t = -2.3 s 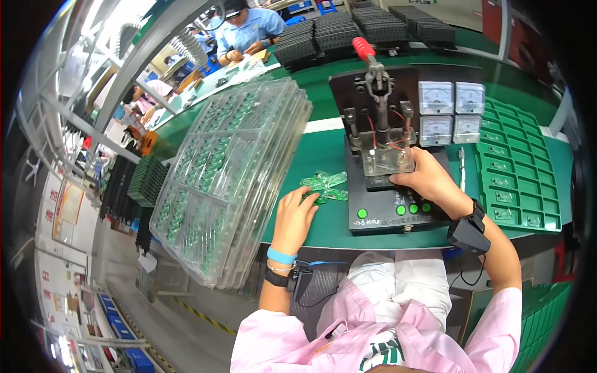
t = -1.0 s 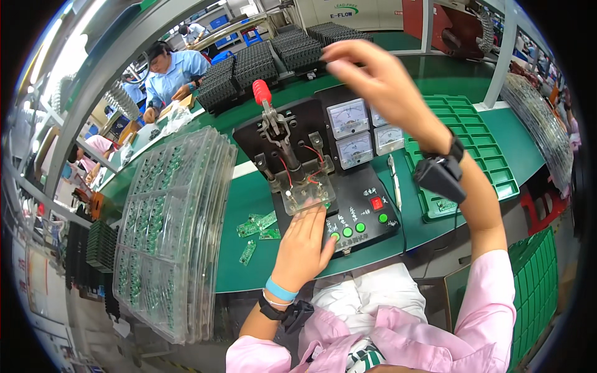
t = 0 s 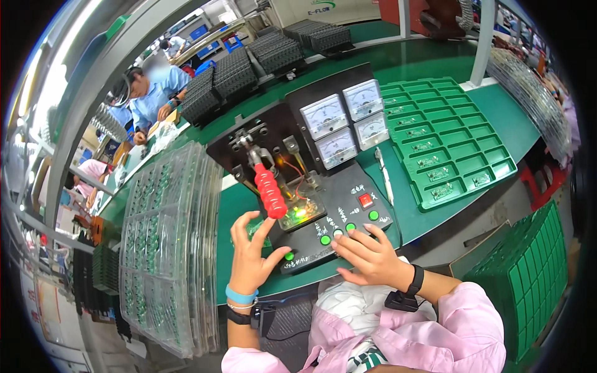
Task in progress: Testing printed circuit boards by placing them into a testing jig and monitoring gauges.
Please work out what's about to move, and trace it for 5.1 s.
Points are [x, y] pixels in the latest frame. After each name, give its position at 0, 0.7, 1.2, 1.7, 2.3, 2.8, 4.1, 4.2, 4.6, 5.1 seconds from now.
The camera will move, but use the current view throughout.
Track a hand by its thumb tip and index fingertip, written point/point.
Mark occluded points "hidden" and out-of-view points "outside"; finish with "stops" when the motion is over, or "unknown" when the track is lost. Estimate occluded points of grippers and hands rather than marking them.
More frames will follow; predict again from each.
red-handled toggle clamp lever: [270, 193] [207, 78] [229, 104] [229, 104] [229, 104] [213, 141] [266, 189] [268, 191] [232, 102] [232, 102]
small green circuit board: [304, 215] [304, 215] [300, 216] [326, 195] [404, 86] [391, 91] stops
small green circuit board: hidden hidden [246, 236] [291, 214] [300, 218] [302, 215] stops
left hand: [291, 249]/[272, 215] [279, 249]/[262, 227] [246, 244]/[246, 235] [288, 234]/[294, 217] [311, 248]/[309, 222] [282, 171]/[207, 126] [292, 254]/[278, 213] [291, 253]/[279, 218] [245, 242]/[242, 233] [258, 232]/[257, 224]
right hand: [346, 262]/[336, 245] [222, 160]/[195, 136] [315, 210]/[313, 195] [336, 202]/[343, 190] [407, 83]/[409, 82] [403, 103]/[398, 96] [336, 251]/[326, 236] [300, 250]/[283, 228] [313, 135]/[305, 113] [321, 213]/[321, 198]

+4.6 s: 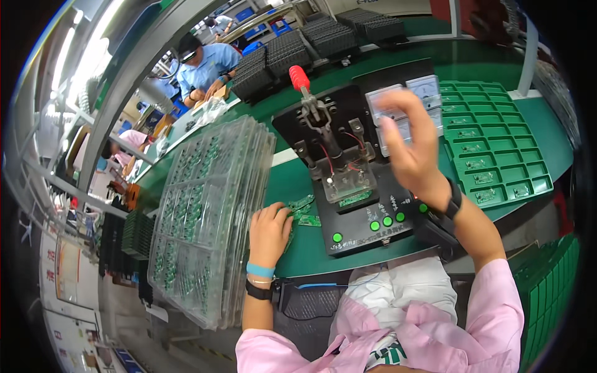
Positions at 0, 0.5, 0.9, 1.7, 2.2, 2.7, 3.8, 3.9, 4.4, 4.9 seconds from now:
small green circuit board: [354, 198] [356, 198] [363, 192] [482, 122] [500, 126] hidden [497, 131] stops
small green circuit board: hidden [311, 203] [322, 211] [355, 192] [355, 191] [354, 198] stops
left hand: [290, 220]/[288, 210] [304, 212]/[304, 203] [312, 223]/[313, 208] [377, 217]/[367, 191] [389, 238]/[367, 196] [366, 142]/[290, 86] [332, 239]/[327, 192] [333, 239]/[327, 192] [298, 236]/[293, 217] [297, 228]/[300, 221]
right hand: [380, 120]/[374, 97] [371, 199]/[373, 184] [372, 195]/[377, 180] [492, 115]/[490, 113] [505, 119]/[504, 114] [465, 188]/[459, 170] [381, 247]/[376, 224] [378, 249]/[373, 226] [371, 150]/[367, 130] [357, 202]/[357, 179]

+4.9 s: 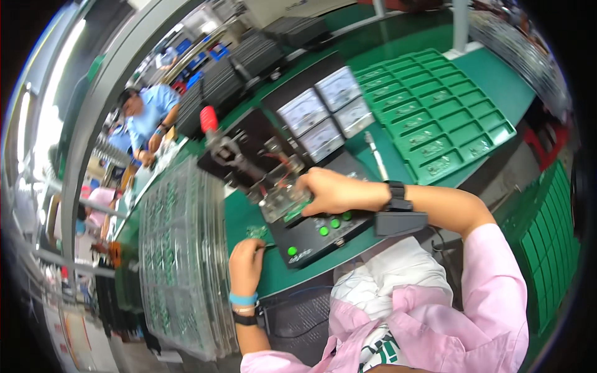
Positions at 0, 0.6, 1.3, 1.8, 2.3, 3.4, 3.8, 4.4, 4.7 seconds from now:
red-handled toggle clamp lever: [209, 119] [209, 119] [209, 119] [249, 197] [210, 119] stops
small green circuit board: [297, 211] [364, 143] [416, 119] [445, 107] stops
small green circuit board: [264, 244] [299, 205] [300, 208] [300, 208] [300, 208] [297, 210] [297, 211] [366, 154] [464, 120]
small green circuit board: hidden hidden hidden hidden hidden [253, 240] [242, 242] [299, 206] [300, 206]
left hand: [261, 249]/[261, 242] [300, 225]/[302, 207] [308, 221]/[286, 185] [294, 234]/[263, 209] [287, 249]/[268, 222] [253, 247]/[250, 237] [245, 248]/[242, 236] [300, 222]/[302, 206] [318, 237]/[299, 207]
right hand: [305, 212]/[301, 190] [382, 141]/[380, 133] [434, 115]/[430, 106] [352, 234]/[333, 215] [350, 250]/[337, 230] [315, 200]/[318, 190] [309, 208]/[310, 190] [381, 157]/[381, 145] [469, 117]/[468, 114]

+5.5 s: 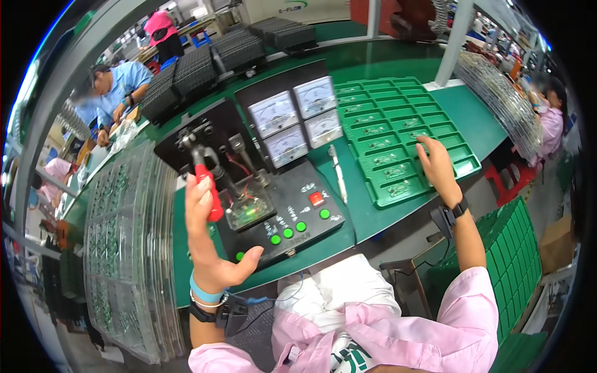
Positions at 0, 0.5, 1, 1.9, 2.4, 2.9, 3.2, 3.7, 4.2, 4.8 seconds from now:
red-handled toggle clamp lever: [209, 193] [177, 102] stops
small green circuit board: [252, 213] [252, 213] [252, 213] [251, 215] [292, 190] [441, 149] [440, 151] [437, 155] [432, 160] [432, 160]
small green circuit board: [197, 267] [197, 267] [200, 265] [203, 261] [253, 212] [255, 212] [251, 215] stops
left hand: [259, 236]/[187, 183] [232, 260]/[225, 236] [255, 254]/[234, 210] [204, 269]/[201, 260] [248, 233]/[249, 216] [284, 246]/[270, 217] [233, 166]/[177, 121] [232, 249]/[217, 224] [252, 247]/[225, 211] [254, 252]/[231, 211]
right hand: [415, 149]/[416, 137] [310, 255]/[296, 243] [305, 252]/[289, 239] [273, 209]/[269, 196] [307, 191]/[304, 176] [445, 144]/[442, 139] [452, 148]/[450, 141] [417, 171]/[414, 156] [300, 266]/[288, 241] [277, 249]/[271, 236]

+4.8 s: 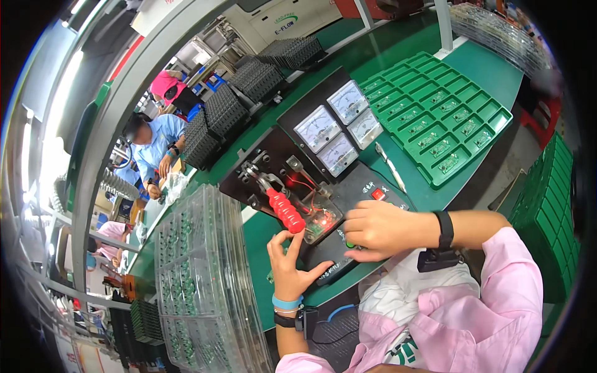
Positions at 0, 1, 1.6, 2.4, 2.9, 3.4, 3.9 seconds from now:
red-handled toggle clamp lever: [285, 211] [285, 211] [285, 211] [285, 211] [299, 194] [227, 142] [227, 142]
small green circuit board: [322, 227] [318, 227] [370, 157] hidden hidden hidden hidden
small green circuit board: hidden [281, 244] [265, 248] [322, 222] stops
left hand: [330, 261]/[302, 228] [274, 252]/[274, 244] [267, 255]/[265, 245] [334, 244]/[327, 221] [344, 266]/[343, 254] [322, 261]/[305, 246] [326, 267]/[298, 228]
right hand: [353, 252]/[345, 242] [329, 223]/[325, 207] [381, 156]/[380, 148] [344, 121]/[330, 99] [340, 227]/[313, 223] [394, 248]/[377, 235] [379, 257]/[360, 244]

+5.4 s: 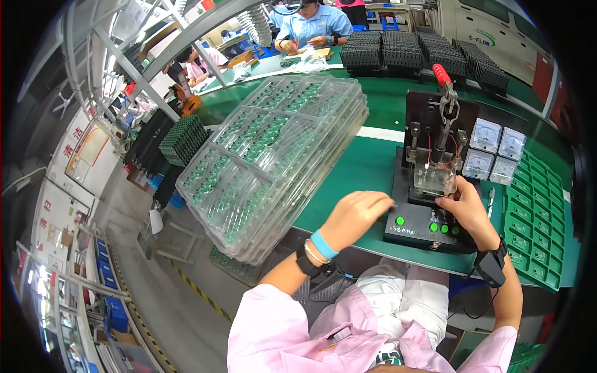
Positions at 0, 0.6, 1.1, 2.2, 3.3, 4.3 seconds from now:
red-handled toggle clamp lever: [441, 75] [441, 75] [441, 75] [441, 75] [433, 74] [412, 155]
small green circuit board: [430, 195] [524, 211] [544, 196] [538, 187] hidden hidden
small green circuit board: [393, 204] [434, 194] [431, 193] [427, 191] [431, 196] [431, 196]
left hand: [379, 212]/[389, 202] [424, 210]/[434, 195] [435, 222]/[436, 199] [435, 248]/[434, 199] [424, 239]/[428, 223] [392, 216]/[402, 185]
right hand: [438, 202]/[441, 189] [528, 216]/[530, 211] [546, 197]/[546, 195] [539, 191]/[541, 186] [455, 110]/[453, 82] [429, 261]/[434, 237]

